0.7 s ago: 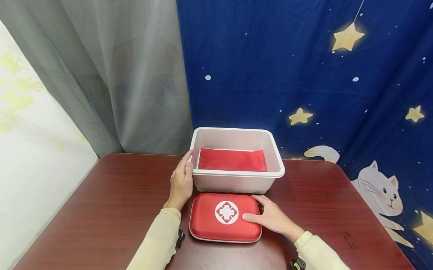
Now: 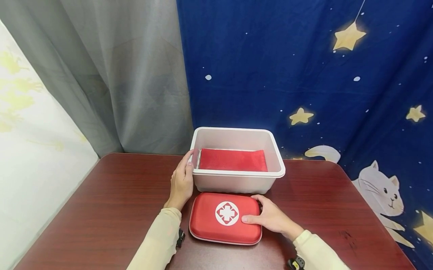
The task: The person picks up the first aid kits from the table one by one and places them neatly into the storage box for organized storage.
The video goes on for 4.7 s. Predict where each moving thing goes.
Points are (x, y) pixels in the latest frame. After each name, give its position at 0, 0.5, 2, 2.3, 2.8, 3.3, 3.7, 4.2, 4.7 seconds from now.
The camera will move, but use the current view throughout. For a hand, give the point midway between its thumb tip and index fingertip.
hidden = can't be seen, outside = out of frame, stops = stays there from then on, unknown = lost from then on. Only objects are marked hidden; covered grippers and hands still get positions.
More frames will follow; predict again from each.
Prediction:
red first aid kit case with white cross logo: (226, 218) (226, 219) (231, 222) (233, 220) (235, 219) (239, 217) (241, 216) (247, 204) (250, 181)
right hand: (242, 209) (242, 210) (248, 205) (250, 204) (252, 203) (256, 200) (260, 197) (267, 186) (271, 167)

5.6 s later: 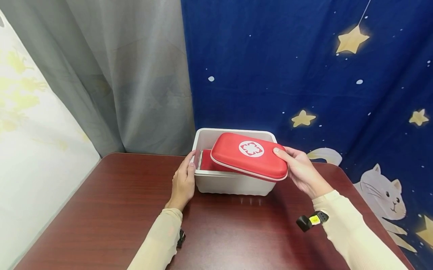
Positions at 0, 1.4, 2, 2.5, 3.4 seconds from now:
red first aid kit case with white cross logo: (249, 155) (236, 151) (236, 153) (233, 154) (236, 159)
right hand: (272, 148) (258, 141) (257, 142) stops

